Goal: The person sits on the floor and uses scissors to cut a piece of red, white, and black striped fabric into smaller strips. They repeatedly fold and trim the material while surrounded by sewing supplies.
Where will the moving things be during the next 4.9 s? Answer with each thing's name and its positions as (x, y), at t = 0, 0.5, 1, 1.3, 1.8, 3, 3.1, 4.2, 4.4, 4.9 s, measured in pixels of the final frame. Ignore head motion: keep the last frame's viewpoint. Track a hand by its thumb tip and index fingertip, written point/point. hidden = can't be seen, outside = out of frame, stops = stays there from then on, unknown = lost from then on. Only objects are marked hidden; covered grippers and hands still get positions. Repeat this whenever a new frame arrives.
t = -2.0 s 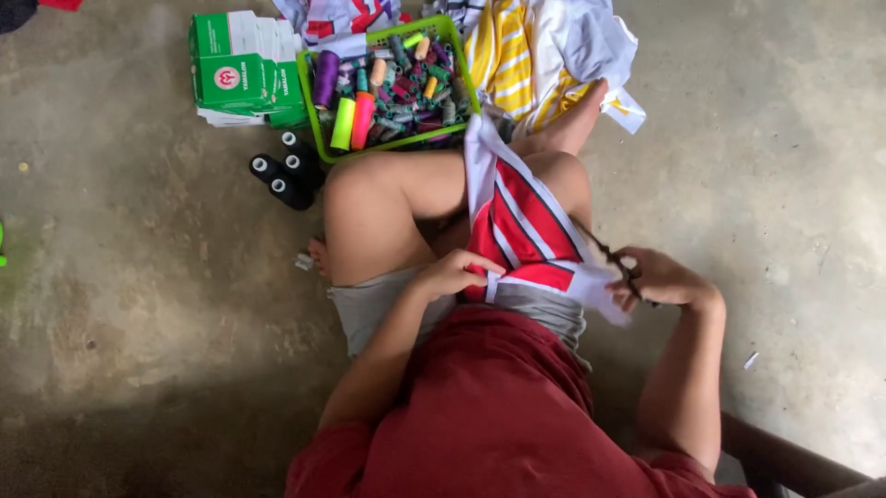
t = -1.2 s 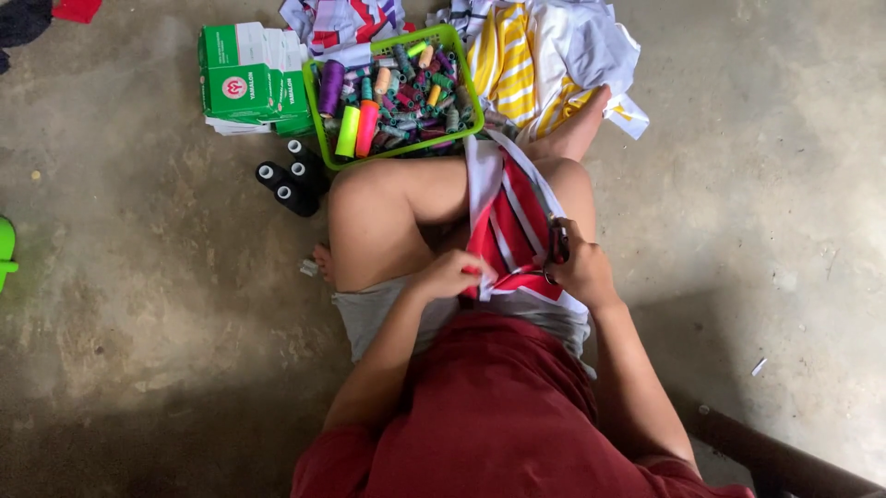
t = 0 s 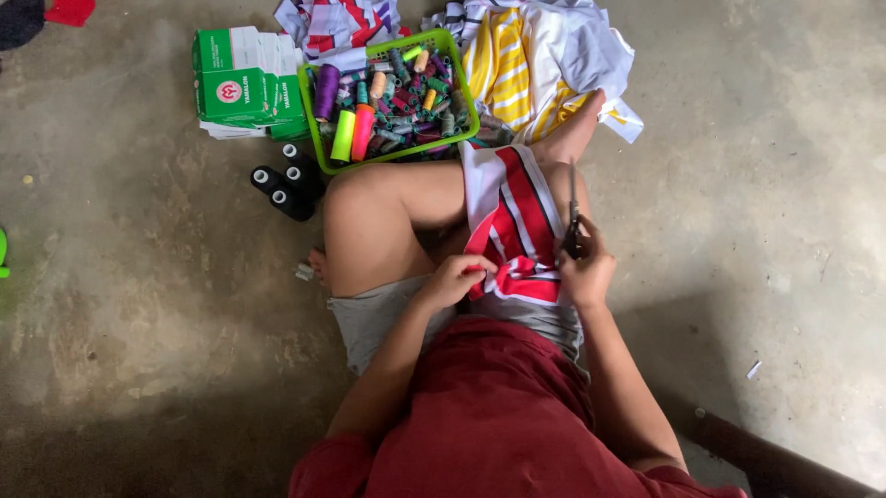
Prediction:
black scissors: (573, 221) (641, 195) (529, 227) (550, 220) (529, 255) (498, 286) (497, 291) (505, 301) (504, 303) (506, 308)
red, white and black striped fabric: (515, 224) (533, 227) (533, 223) (525, 214) (476, 182) (455, 196) (458, 201) (480, 229) (480, 229) (483, 235)
left hand: (484, 275)/(498, 270) (498, 295)/(510, 288) (506, 300)/(513, 289) (494, 253)/(505, 245) (496, 195)/(504, 162) (453, 208)/(447, 133) (471, 216)/(461, 145) (497, 275)/(490, 177) (497, 276)/(487, 178) (496, 285)/(490, 184)
right hand: (558, 245)/(581, 217) (609, 221)/(647, 206) (508, 247)/(517, 236) (535, 247)/(542, 225) (538, 319)/(523, 250) (528, 363)/(485, 297) (522, 376)/(484, 297) (509, 393)/(495, 298) (504, 396)/(496, 303) (501, 399)/(501, 303)

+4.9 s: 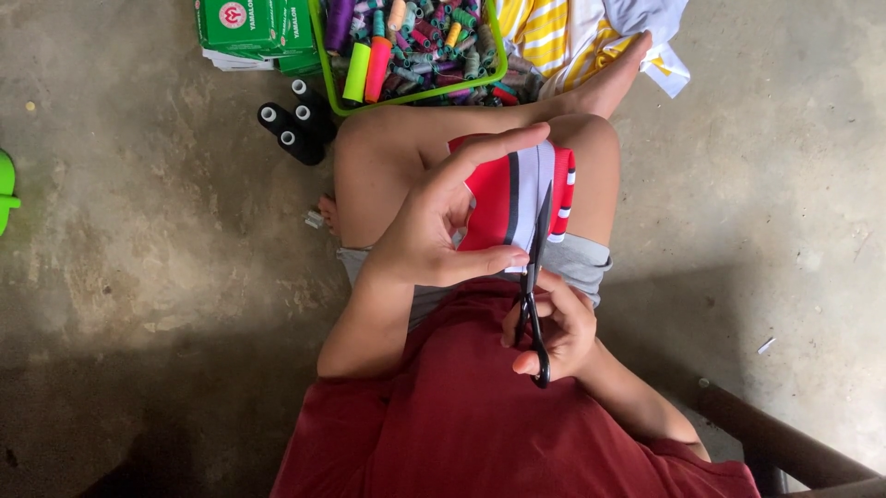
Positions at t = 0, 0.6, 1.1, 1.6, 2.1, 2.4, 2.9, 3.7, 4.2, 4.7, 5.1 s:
black scissors: (532, 277) (528, 274) (527, 271) (615, 230) (709, 88) (784, 118) (642, 194) (528, 224) (522, 248) (525, 257) (525, 260)
red, white and black striped fabric: (519, 196) (516, 200) (517, 203) (535, 230) (551, 124) (547, 109) (522, 162) (489, 148) (490, 154) (511, 183) (507, 189)
left hand: (529, 254)/(532, 136) (523, 259)/(531, 139) (524, 267)/(531, 141) (541, 315)/(571, 208) (515, 100)/(525, 75) (533, 180)/(548, 136) (507, 203)/(509, 178) (496, 174)/(491, 128) (495, 179)/(505, 105) (514, 224)/(522, 120) (514, 232)/(523, 131)
right hand: (520, 371)/(526, 270) (507, 365)/(534, 269) (501, 353)/(535, 268) (607, 241)/(579, 203) (664, 101)/(734, 72) (707, 137)/(773, 114) (620, 231)/(631, 195) (539, 273)/(512, 219) (538, 311)/(505, 243) (511, 331)/(511, 252) (503, 318)/(515, 251)

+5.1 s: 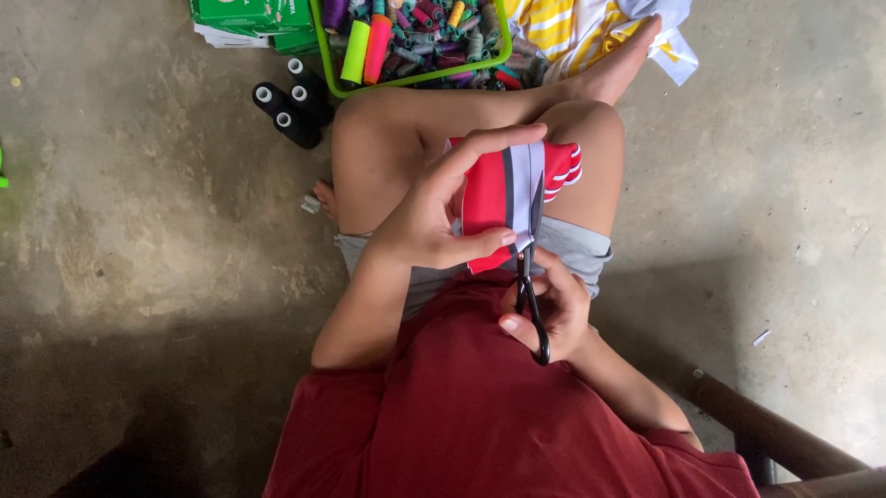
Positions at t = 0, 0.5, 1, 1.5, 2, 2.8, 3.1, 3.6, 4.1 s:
black scissors: (527, 259) (523, 259) (514, 260) (512, 228) (499, 239) (508, 239) (510, 243) stops
red, white and black striped fabric: (512, 188) (506, 189) (504, 184) (475, 144) (474, 152) (495, 160) (488, 168) (490, 169) (492, 176)
left hand: (519, 232)/(531, 127) (519, 235)/(532, 130) (510, 226)/(528, 124) (474, 155)/(480, 106) (483, 183)/(480, 116) (502, 200)/(501, 102) (505, 213)/(505, 109) (506, 217)/(493, 98) (508, 224)/(490, 98)
right hand: (504, 318)/(517, 249) (503, 303)/(518, 246) (494, 295)/(522, 244) (500, 273)/(500, 226) (497, 284)/(488, 246) (488, 289)/(498, 236) (488, 296)/(507, 235) (485, 290)/(510, 235) (483, 289)/(510, 240)

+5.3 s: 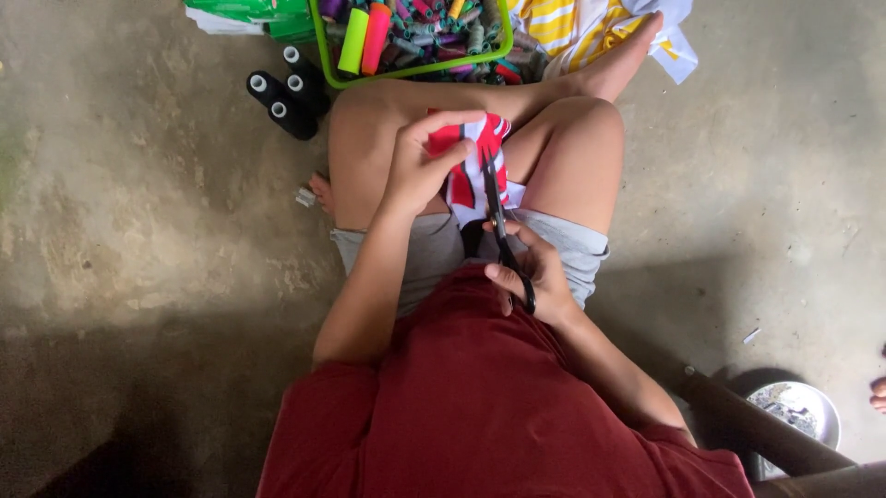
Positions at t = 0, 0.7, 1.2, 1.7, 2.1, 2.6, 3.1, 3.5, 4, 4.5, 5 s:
black scissors: (498, 227) (512, 229) (512, 233) (512, 231) (511, 231) (591, 195) (578, 167) (815, 91) (630, 203) (574, 161) (562, 195)
red, white and black striped fabric: (473, 155) (491, 155) (493, 158) (495, 159) (495, 159) (515, 187) (503, 213) (599, 63) (566, 184) (557, 166) (555, 181)
left hand: (480, 145)/(483, 114) (507, 180)/(502, 91) (510, 195)/(504, 92) (512, 196)/(503, 87) (511, 197)/(503, 90) (538, 264)/(557, 195) (477, 173)/(491, 174) (561, 128)/(577, 85) (524, 194)/(539, 178) (519, 205)/(537, 201) (500, 209)/(521, 207)
right hand: (488, 269)/(484, 228) (492, 281)/(497, 224) (491, 288)/(502, 229) (484, 277)/(507, 223) (482, 269)/(507, 224) (527, 224)/(570, 182) (556, 188)/(564, 159) (735, 127)/(835, 64) (610, 224)/(626, 183) (573, 199)/(586, 170) (553, 235)/(561, 198)

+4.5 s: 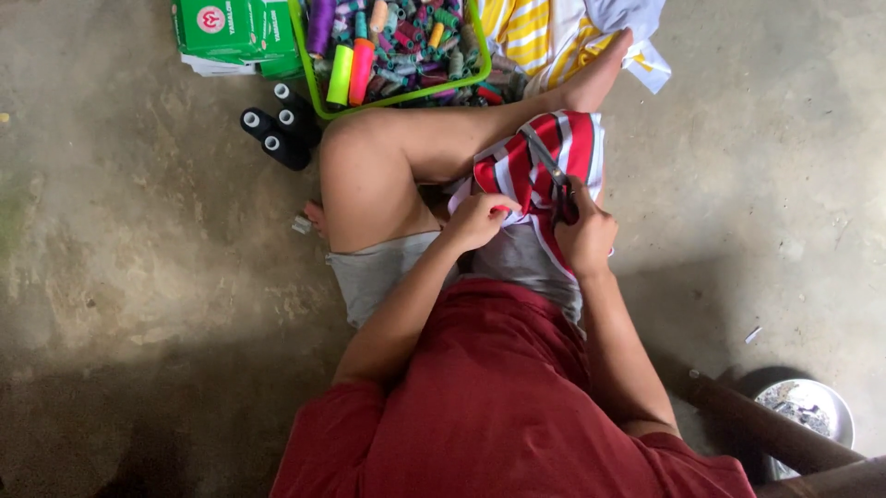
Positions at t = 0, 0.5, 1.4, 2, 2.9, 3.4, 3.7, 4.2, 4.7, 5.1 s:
black scissors: (556, 174) (546, 207) (523, 228) (618, 192) (564, 249) (559, 243) (558, 253) (553, 260) (546, 264) (609, 190)
red, white and black striped fabric: (540, 180) (538, 194) (545, 198) (552, 192) (521, 130) (542, 161) (548, 179) (550, 183) (547, 193) (534, 197)
left hand: (506, 219)/(523, 214) (488, 224)/(508, 221) (490, 230)/(505, 212) (545, 181)/(566, 132) (545, 142)/(553, 45) (559, 201)/(577, 87) (561, 224)/(579, 101) (559, 232)/(577, 107) (553, 239)/(575, 116) (548, 273)/(561, 153)
right hand: (559, 210)/(569, 181) (540, 246)/(545, 211) (520, 261)/(521, 219) (604, 224)/(630, 173) (606, 332)/(571, 251) (581, 339)/(562, 244) (561, 343)/(562, 249) (543, 341)/(560, 259) (532, 333)/(556, 260) (521, 246)/(601, 199)

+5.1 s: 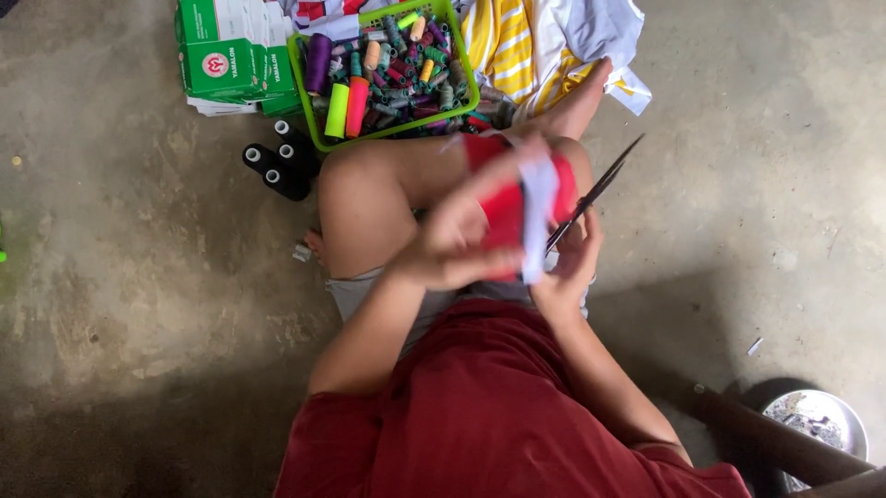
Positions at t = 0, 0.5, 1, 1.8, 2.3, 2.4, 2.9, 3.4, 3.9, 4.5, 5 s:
black scissors: (592, 194) (626, 169) (645, 203) (549, 225) (557, 205) (556, 203) (544, 213) (549, 207) (545, 206) (555, 236) (523, 240)
red, white and black striped fabric: (519, 201) (525, 197) (568, 177) (535, 195) (540, 199) (539, 198) (528, 194) (518, 198) (521, 197) (523, 181) (504, 185)
left hand: (531, 268)/(536, 154) (477, 142)/(495, 125) (515, 213)/(531, 196) (514, 242)/(522, 228) (519, 227)/(514, 211) (511, 213)/(504, 189) (507, 203)/(505, 176) (486, 218)/(492, 202) (479, 200)/(482, 188) (503, 161)/(496, 115) (499, 199)/(484, 117)
right hand: (512, 251)/(587, 202) (609, 200)/(637, 148) (651, 252)/(655, 212) (564, 265)/(545, 220) (597, 256)/(547, 210) (598, 257)/(548, 211) (587, 252)/(535, 221) (576, 241)/(534, 210) (601, 229)/(533, 211) (605, 273)/(539, 241) (568, 309)/(503, 241)

